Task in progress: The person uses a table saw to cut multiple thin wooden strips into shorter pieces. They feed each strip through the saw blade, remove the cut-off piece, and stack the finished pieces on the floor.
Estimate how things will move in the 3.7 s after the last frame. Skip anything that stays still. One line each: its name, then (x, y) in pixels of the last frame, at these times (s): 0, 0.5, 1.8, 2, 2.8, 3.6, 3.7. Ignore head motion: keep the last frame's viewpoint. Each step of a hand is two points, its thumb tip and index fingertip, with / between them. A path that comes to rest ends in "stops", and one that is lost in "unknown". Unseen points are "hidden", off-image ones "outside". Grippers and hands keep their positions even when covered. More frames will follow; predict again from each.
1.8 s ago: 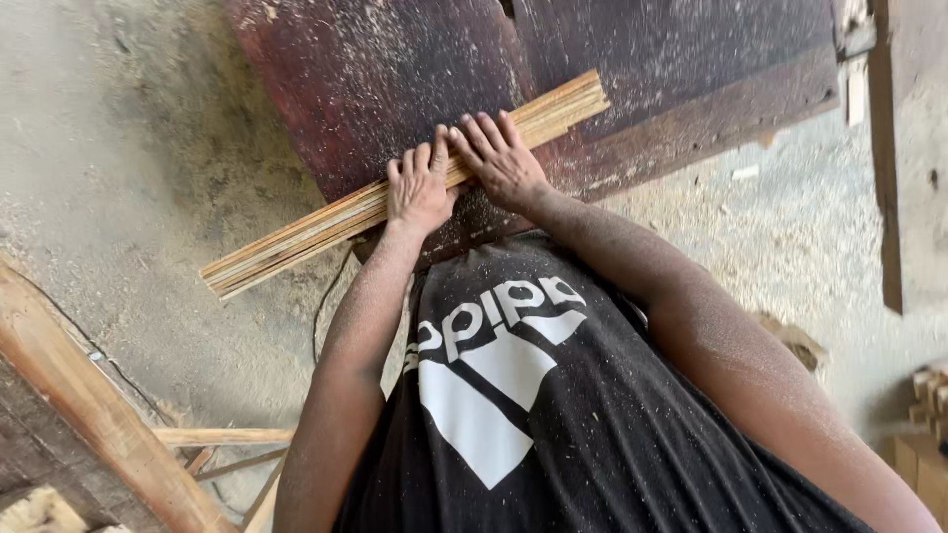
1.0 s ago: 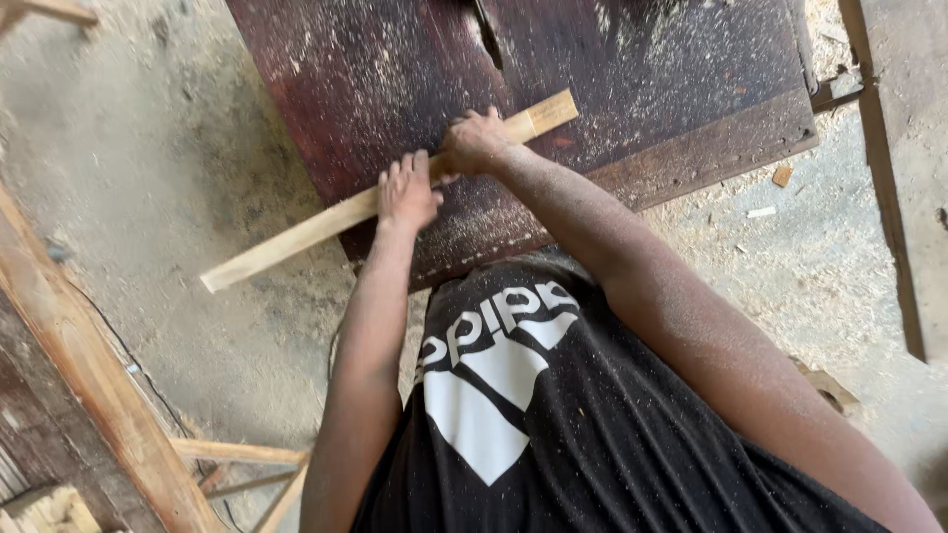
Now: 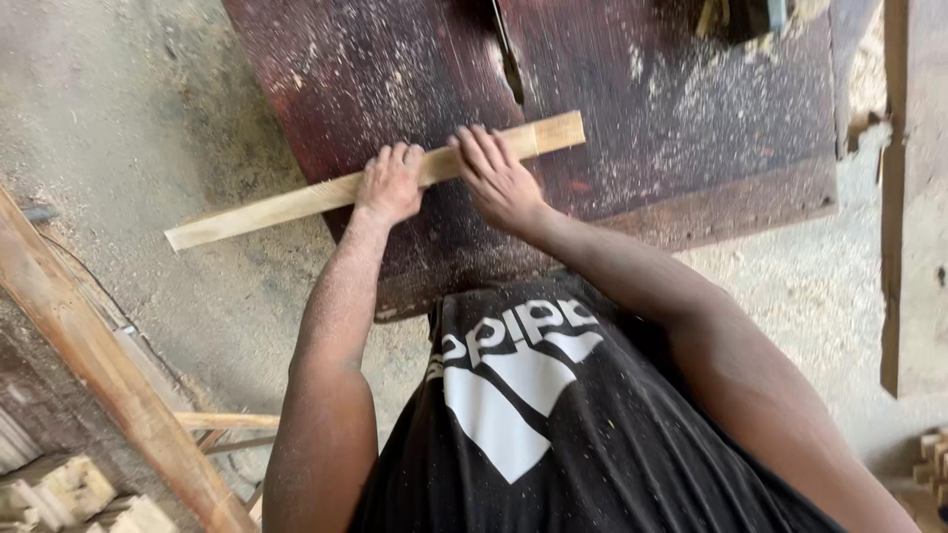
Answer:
bundle of thin golden wooden strips: (376, 184) (387, 182) (350, 117) (346, 110) (335, 82) (299, 240) (303, 259)
left hand: (417, 182)/(417, 144) (268, 204)/(283, 200) (227, 135)/(252, 143) (226, 128)/(247, 138) (212, 96)/(243, 111) (230, 277)/(254, 265) (238, 299)/(262, 288)
right hand: (485, 170)/(475, 126) (463, 174)/(448, 133) (444, 100)/(422, 48) (435, 84)/(418, 35) (426, 48)/outside (576, 98)/(576, 46) (587, 73)/outside

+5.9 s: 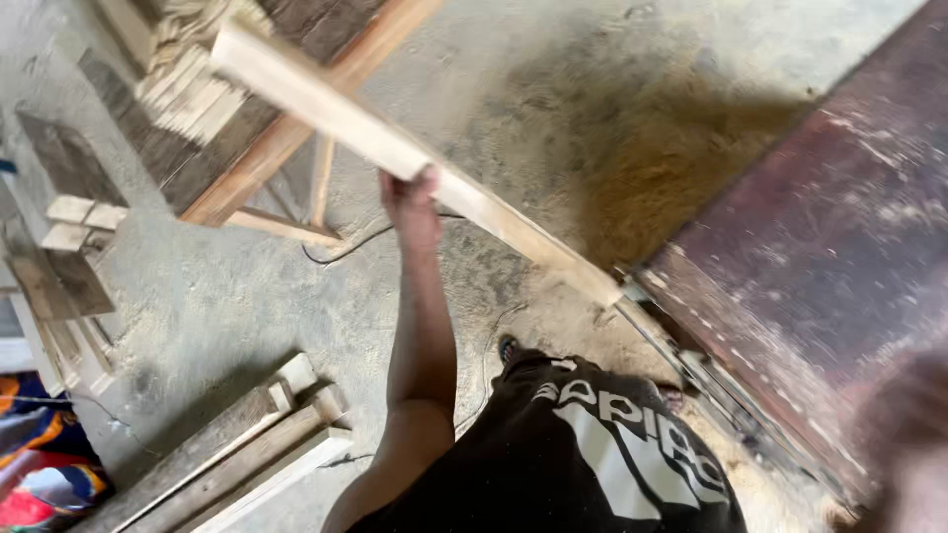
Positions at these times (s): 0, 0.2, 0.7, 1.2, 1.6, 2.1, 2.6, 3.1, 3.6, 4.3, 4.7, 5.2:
bundle of thin golden wooden strips: (418, 167) (450, 125) (462, 144) (435, 31) outside outside outside outside outside outside outside outside
left hand: (434, 172)/(402, 142) (472, 185)/(431, 148) (402, 238)/(389, 213) (372, 127)/(380, 132) (367, 40)/(378, 47) outside outside outside outside outside outside outside

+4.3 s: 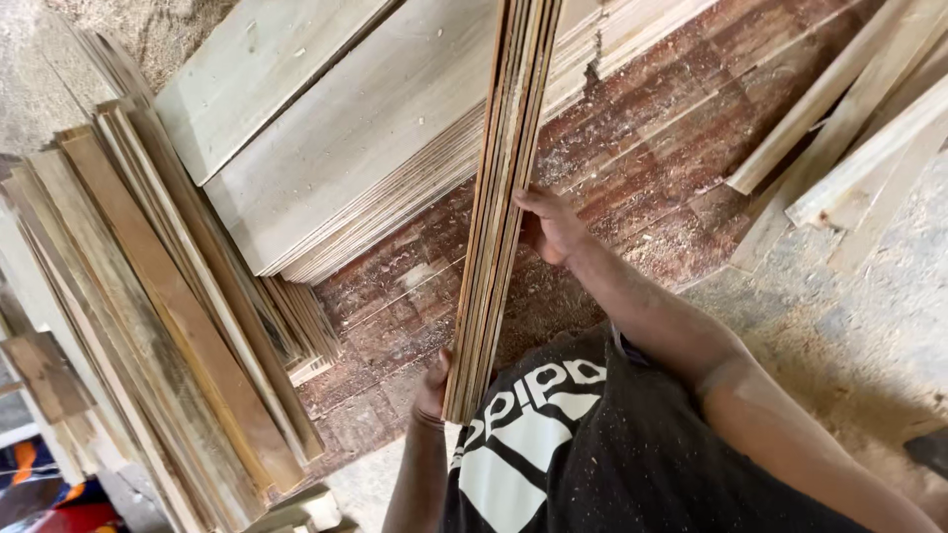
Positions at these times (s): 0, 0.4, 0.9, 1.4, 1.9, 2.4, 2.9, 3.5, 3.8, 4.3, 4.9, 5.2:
bundle of thin golden wooden strips: (501, 192) (491, 225) (496, 215) (499, 216) (497, 220) (496, 219) (537, 206) (549, 171) (513, 89) (446, 86) (439, 92) (434, 85)
reddish-brown wooden strip: (181, 308) (181, 308) (181, 308) (181, 308) (181, 308) (181, 308) (181, 308) (181, 308) (181, 308) (181, 308) (201, 339) (219, 263)
left hand: (443, 356)/(487, 358) (440, 351)/(485, 355) (444, 342)/(487, 351) (445, 341)/(487, 348) (447, 341)/(493, 351) (445, 340)/(496, 349) (466, 392)/(470, 361) (471, 373)/(440, 322) (491, 326)/(478, 281) (530, 208)/(504, 199) (267, 357)/(226, 369) (295, 302)/(288, 296)
right hand: (509, 190)/(522, 186) (512, 210)/(516, 208) (507, 198)/(519, 185) (508, 197)/(514, 183) (497, 193)/(514, 175) (489, 190)/(511, 175) (542, 238)/(506, 216) (547, 171)/(520, 162) (519, 83)/(485, 77) (435, 124)/(468, 51) (431, 156)/(456, 67) (489, 170)/(522, 121)

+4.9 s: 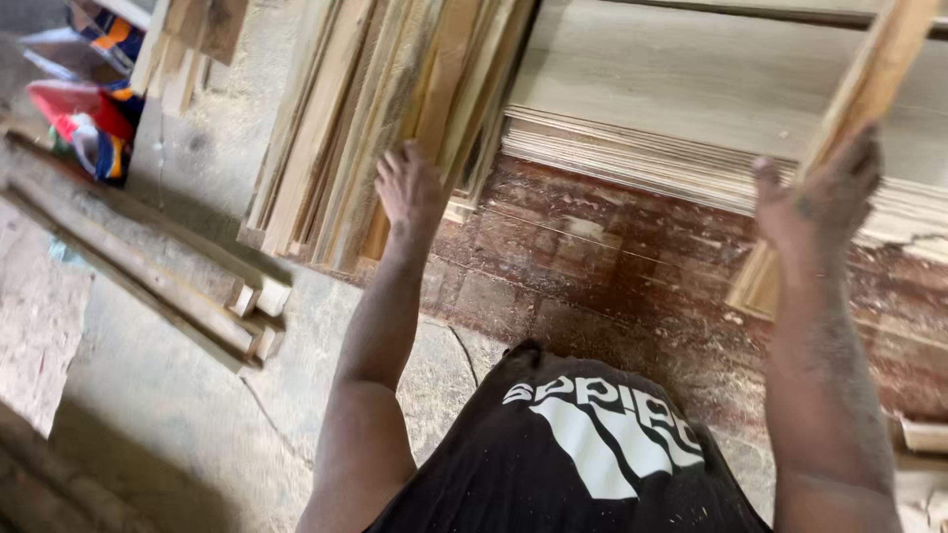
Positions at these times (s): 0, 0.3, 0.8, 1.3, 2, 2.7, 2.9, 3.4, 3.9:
bundle of thin golden wooden strips: (841, 133) (846, 124) (835, 129) (919, 66) (916, 96) stops
reddish-brown wooden strip: (432, 104) (555, 71) (871, 111) outside (922, 96) stops
bunch of pale wooden strips: (921, 452) (921, 452) (921, 452) (921, 452) outside (947, 419) (947, 398) (865, 380) (878, 416)
left hand: (434, 166)/(400, 141) (523, 155)/(518, 145) (816, 140)/(805, 114) (780, 163)/(775, 161) (607, 299)/(603, 294) (821, 440)/(834, 419) (820, 421)/(821, 387) outside outside
right hand: (755, 170)/(882, 131) (799, 233)/(855, 225) (804, 247)/(799, 224) (731, 270)/(800, 222) (920, 465)/outside (827, 466)/(843, 460) (829, 468)/(825, 448) outside/(921, 515) outside

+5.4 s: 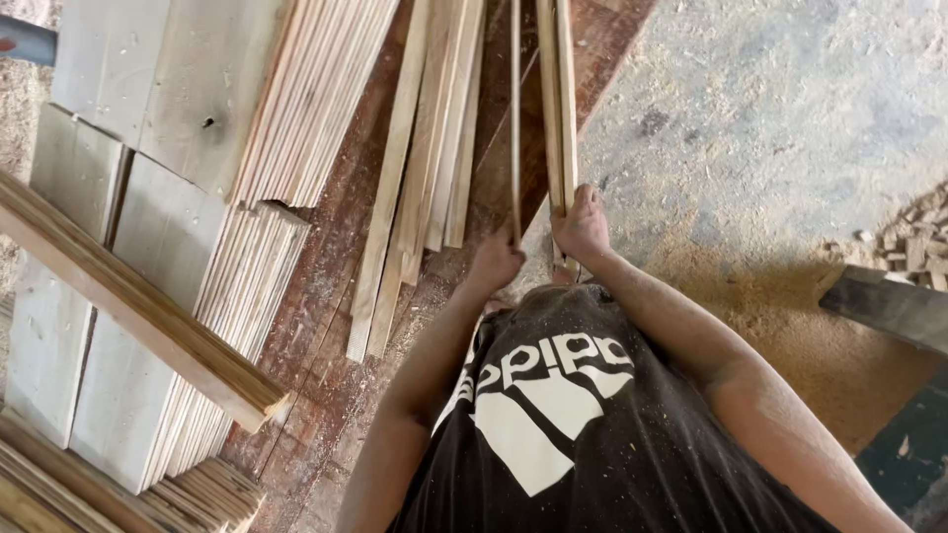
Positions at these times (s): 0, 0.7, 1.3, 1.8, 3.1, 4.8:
bunch of pale wooden strips: (555, 104) (563, 125) (564, 127) (565, 139) (518, 141) (416, 82)
left hand: (530, 253)/(515, 211) (445, 222)/(398, 194) (457, 223)/(430, 208) (502, 242)/(488, 226) (497, 251)/(488, 235) (481, 156)/(416, 68)
right hand: (553, 204)/(576, 185) (557, 225)/(584, 165) (553, 235)/(588, 186) (544, 233)/(582, 188) (509, 245)/(532, 235) (398, 147)/(393, 48)

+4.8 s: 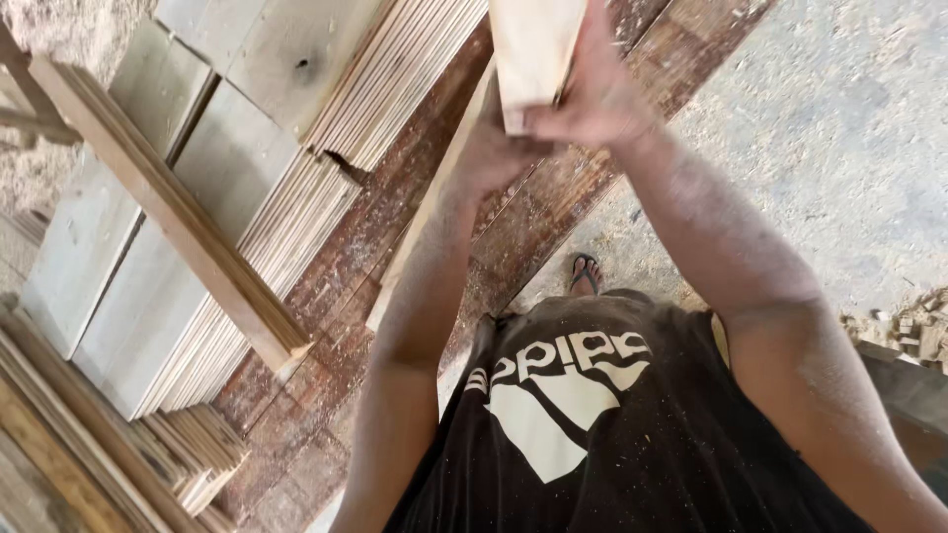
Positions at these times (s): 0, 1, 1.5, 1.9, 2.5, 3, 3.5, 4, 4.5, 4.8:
bunch of pale wooden strips: (533, 52) (569, 139) (565, 120) (556, 145) (558, 122) (553, 156) (568, 179) (525, 193) (450, 70) outside
pale yellowish wooden strip: (438, 185) (438, 185) (438, 185) (438, 185) (535, 103) (559, 137) (568, 188) (523, 209) (458, 67) outside
left hand: (565, 143)/(522, 47) (514, 262)/(473, 231) (527, 205)/(520, 215) (494, 212)/(472, 196) (496, 242)/(481, 223) (516, 256)/(495, 231) (542, 270)/(494, 233) (494, 288)/(458, 246) (503, 185)/(438, 122) (532, 185)/(457, 108)
right hand: (512, 103)/(540, 3) (569, 209)/(574, 216) (526, 141)/(555, 144) (513, 166)/(558, 164) (564, 116)/(574, 121) (536, 150)/(541, 157) (596, 180)/(606, 93) (559, 203)/(528, 154) (467, 137)/(426, 34) (513, 176)/(472, 94)

